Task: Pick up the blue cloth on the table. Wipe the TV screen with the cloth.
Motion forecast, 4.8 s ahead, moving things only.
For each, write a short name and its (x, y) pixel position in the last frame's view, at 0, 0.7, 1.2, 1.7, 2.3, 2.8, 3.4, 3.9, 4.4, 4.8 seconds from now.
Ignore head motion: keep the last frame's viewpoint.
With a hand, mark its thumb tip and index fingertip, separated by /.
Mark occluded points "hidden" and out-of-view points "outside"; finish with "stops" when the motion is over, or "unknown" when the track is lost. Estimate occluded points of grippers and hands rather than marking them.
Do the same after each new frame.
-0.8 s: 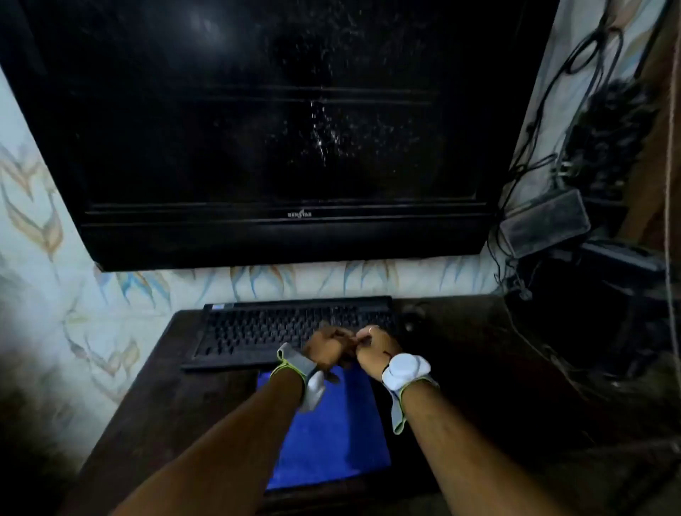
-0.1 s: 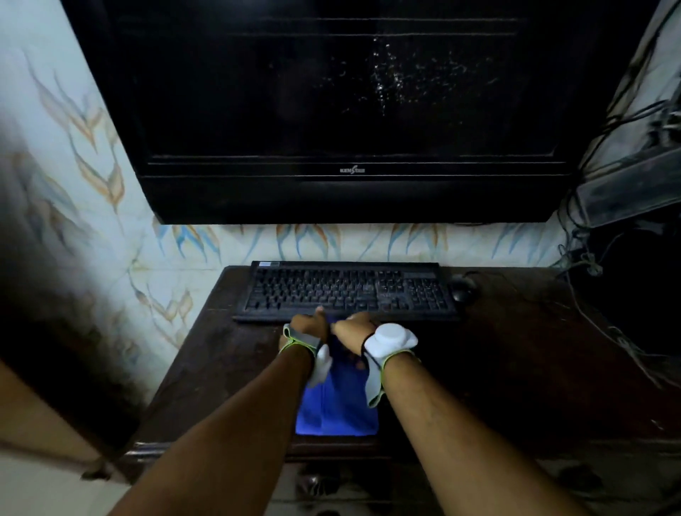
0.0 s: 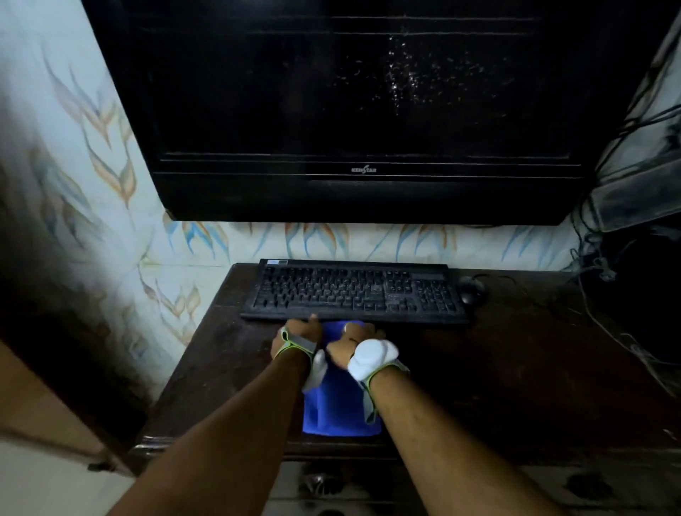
blue cloth: (340, 385) (417, 192) outside (468, 35) (425, 82) (377, 35) outside (431, 42) (371, 20) outside
left hand: (314, 313)/(307, 334) (376, 176)/(367, 186) outside outside outside outside outside outside stops
right hand: (328, 342)/(337, 342) (419, 205)/(436, 181) (403, 18)/outside (440, 68)/(459, 21) (402, 113)/(409, 68) (345, 74)/(340, 19) (451, 18)/outside (404, 73)/(414, 25) (341, 65)/(337, 4) outside

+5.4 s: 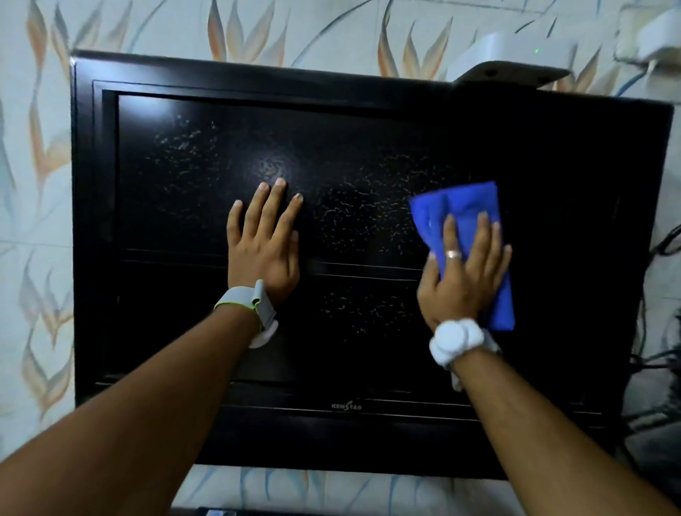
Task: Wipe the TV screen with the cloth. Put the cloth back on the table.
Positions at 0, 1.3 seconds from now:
blue cloth: (468, 250) (336, 391)
left hand: (288, 230)/(291, 193) (322, 391)/(331, 377)
right hand: (433, 253)/(450, 220) (335, 427)/(340, 388)

